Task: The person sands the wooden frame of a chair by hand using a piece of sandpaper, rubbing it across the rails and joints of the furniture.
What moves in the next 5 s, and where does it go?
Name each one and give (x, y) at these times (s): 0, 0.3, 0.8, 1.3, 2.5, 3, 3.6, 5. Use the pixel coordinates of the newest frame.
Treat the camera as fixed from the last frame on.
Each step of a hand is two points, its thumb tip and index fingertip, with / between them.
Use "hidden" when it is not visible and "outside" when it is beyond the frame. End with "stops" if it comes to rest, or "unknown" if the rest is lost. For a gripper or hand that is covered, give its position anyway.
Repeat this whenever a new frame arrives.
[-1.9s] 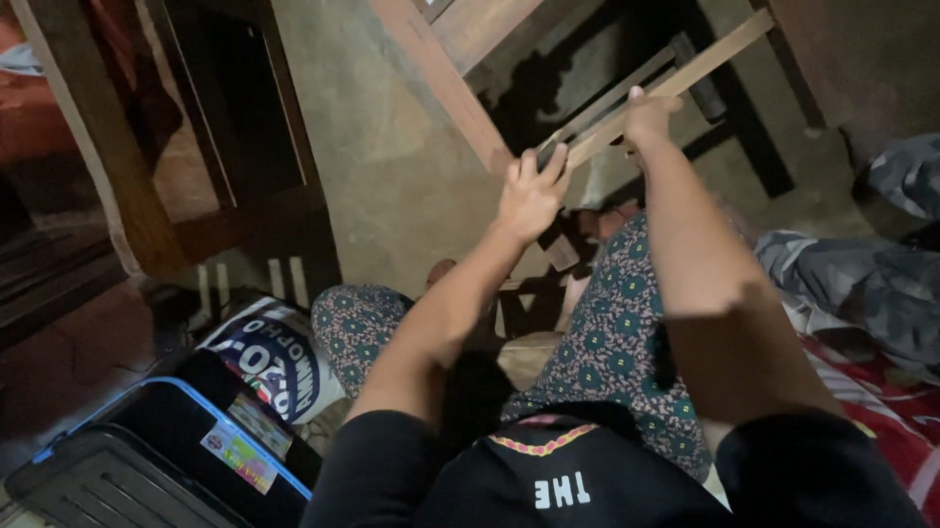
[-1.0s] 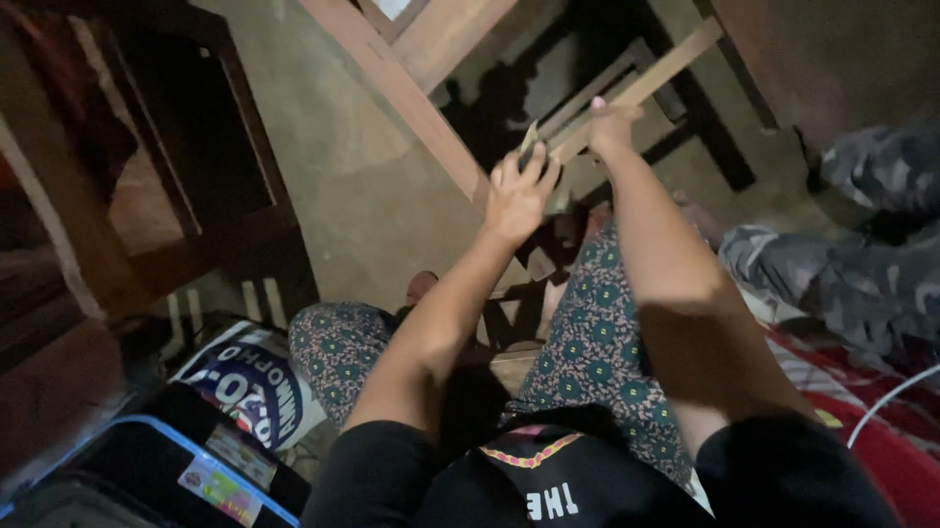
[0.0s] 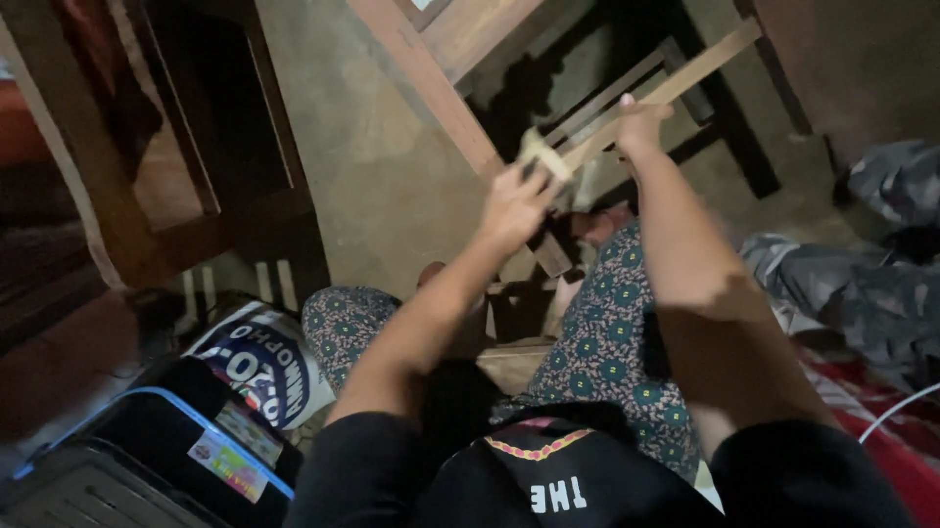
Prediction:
folded dark sandpaper: (540, 157) (555, 141) (554, 149) (515, 167) (555, 141) (528, 160) (564, 137) (497, 178)
light wooden chair: (543, 66) (535, 65) (545, 50) (543, 59) (560, 59) (557, 67) (552, 66) (546, 39)
left hand: (554, 196)/(561, 174) (567, 180)/(574, 152) (571, 182)/(576, 166) (530, 208)/(538, 188) (570, 170)/(580, 157) (548, 197)/(555, 177) (580, 177)/(585, 160) (506, 216)/(510, 204)
right hand: (631, 96)/(647, 107) (627, 95)/(645, 105) (620, 103)/(652, 109) (525, 252)/(541, 201) (510, 256)/(527, 204) (505, 257)/(520, 208) (512, 248)/(525, 203) (506, 256)/(521, 205)

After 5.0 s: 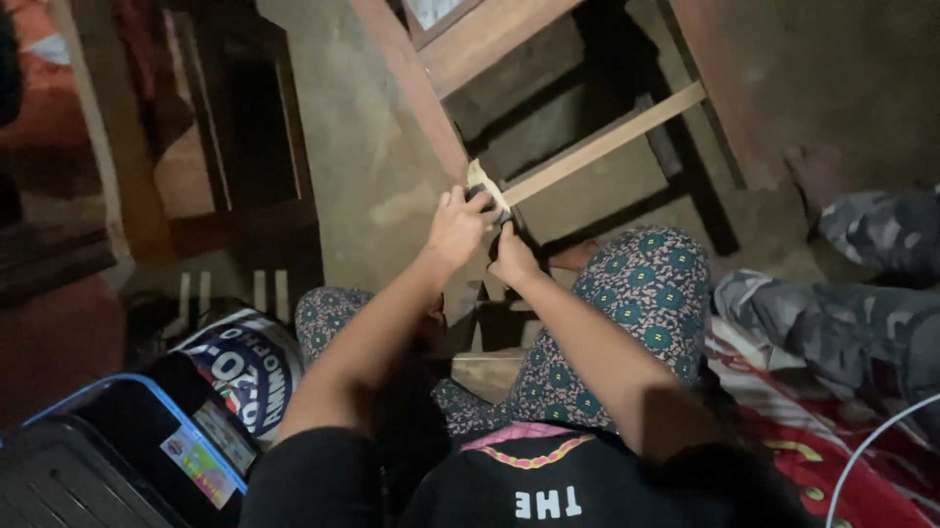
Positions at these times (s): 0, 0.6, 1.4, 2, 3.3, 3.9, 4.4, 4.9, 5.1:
folded dark sandpaper: (486, 192) (495, 247) (494, 223) (557, 195) (494, 179) (501, 195) (508, 192) (517, 189) (591, 178)
left hand: (492, 228)/(497, 217) (488, 256)/(479, 222) (493, 247)/(489, 234) (517, 267)/(462, 238) (467, 262)/(432, 234) (452, 253)/(432, 235) stops
right hand: (492, 268)/(508, 222) (486, 246)/(495, 219) (497, 224)/(524, 188) (574, 182)/(584, 174) (484, 205)/(458, 172) (483, 223)/(458, 194) (505, 222)/(468, 198) (513, 214)/(489, 186) (577, 191)/(562, 158)

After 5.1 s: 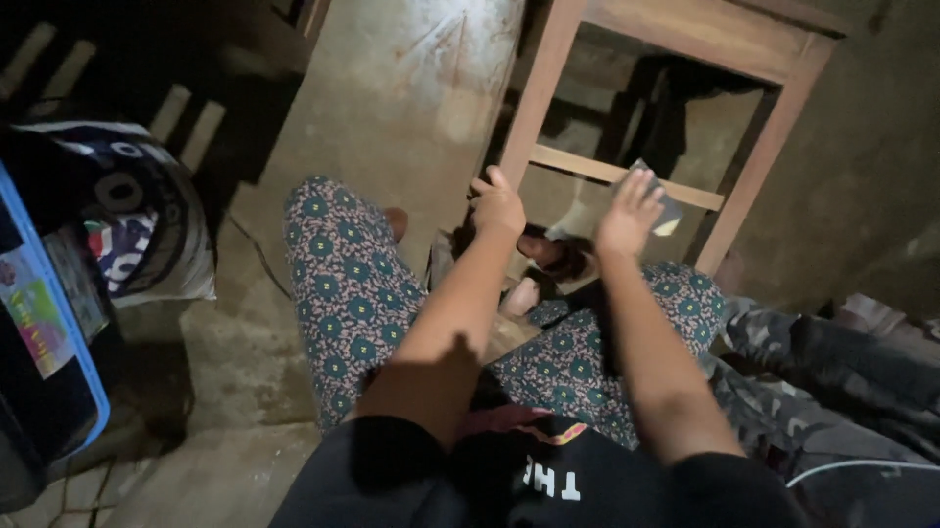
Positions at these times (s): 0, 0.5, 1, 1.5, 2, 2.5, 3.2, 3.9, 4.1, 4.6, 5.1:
folded dark sandpaper: (651, 201) (637, 198) (637, 189) (632, 186) (646, 186) (627, 152) (605, 166) (598, 159) (559, 158) (552, 156) (551, 155)
right hand: (630, 205)/(636, 170) (614, 203)/(622, 167) (607, 203)/(613, 164) (610, 197)/(610, 159) (620, 200)/(623, 157) (631, 169)/(651, 138) (580, 164)/(631, 143) (582, 160)/(621, 151) (550, 160)/(584, 151) (542, 158)/(574, 151) (551, 161)/(582, 155)

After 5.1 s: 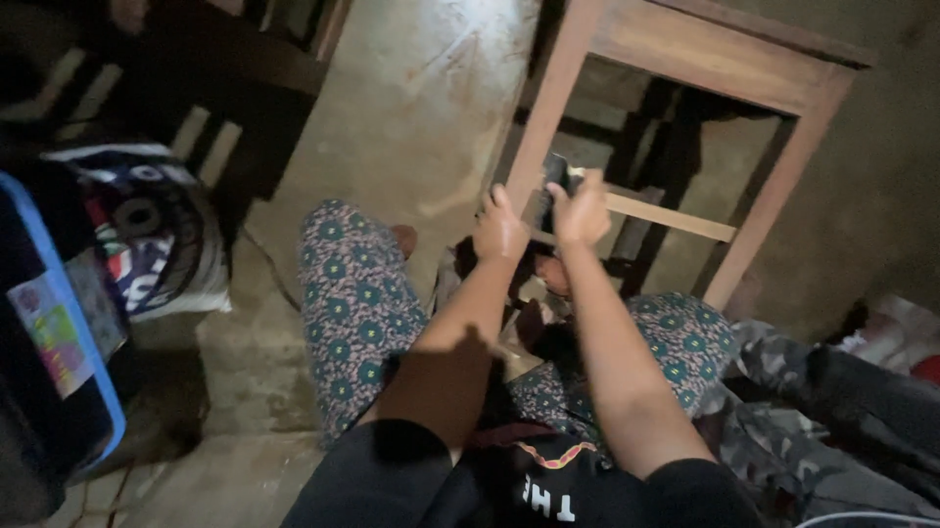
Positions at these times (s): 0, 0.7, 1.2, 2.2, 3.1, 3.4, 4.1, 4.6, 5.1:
folded dark sandpaper: (558, 183) (628, 205) (638, 210) (642, 215) (612, 214) (611, 214) (566, 190) (560, 192) (556, 195)
right hand: (558, 190)/(589, 185) (622, 199)/(657, 201) (631, 205)/(667, 207) (638, 208)/(672, 212) (611, 207)/(639, 209) (605, 203)/(640, 207) (563, 193)/(593, 193) (560, 194)/(588, 193) (555, 193)/(581, 190)

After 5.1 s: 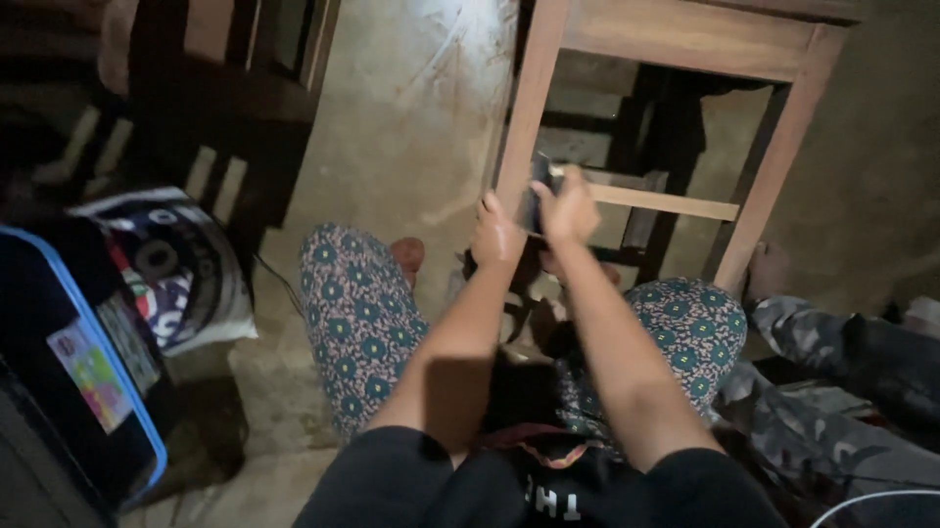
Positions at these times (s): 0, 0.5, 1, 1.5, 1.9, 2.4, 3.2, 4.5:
folded dark sandpaper: (543, 185) (545, 185) (536, 182) (590, 238) (552, 235) (545, 234) (632, 183) (582, 208)
left hand: (503, 224)/(487, 195) (503, 226)/(488, 202) (503, 224)/(485, 201) (530, 240)/(498, 187) (531, 251)/(528, 234) (545, 249)/(533, 243) (502, 261)/(477, 202) (509, 267)/(479, 198)
right hand: (541, 183)/(568, 176) (542, 187)/(566, 185) (530, 179)/(553, 176) (585, 226)/(601, 207) (588, 235)/(606, 217) (553, 244)/(569, 225) (623, 204)/(642, 169) (547, 200)/(551, 166)

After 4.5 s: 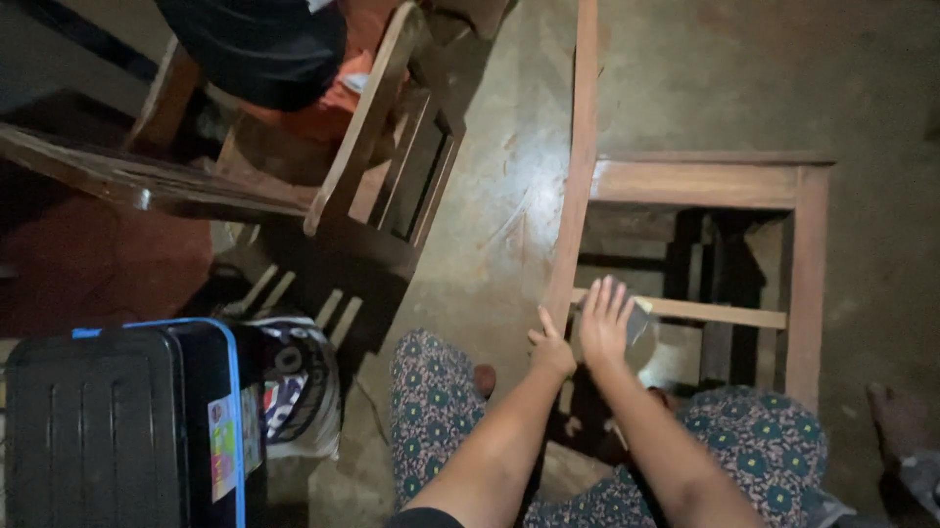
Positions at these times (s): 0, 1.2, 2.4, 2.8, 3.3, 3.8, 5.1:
folded dark sandpaper: (629, 317) (622, 317) (638, 293) (681, 300) (679, 297) (605, 286) (674, 301)
left hand: (564, 369)/(536, 308) (605, 356)/(610, 333) (560, 359)/(538, 302) stops
right hand: (595, 310)/(596, 282) (618, 306)/(622, 301) (621, 299)/(650, 292) (661, 305)/(690, 304) (663, 310)/(705, 302) (605, 303)/(638, 287) (652, 309)/(691, 301)

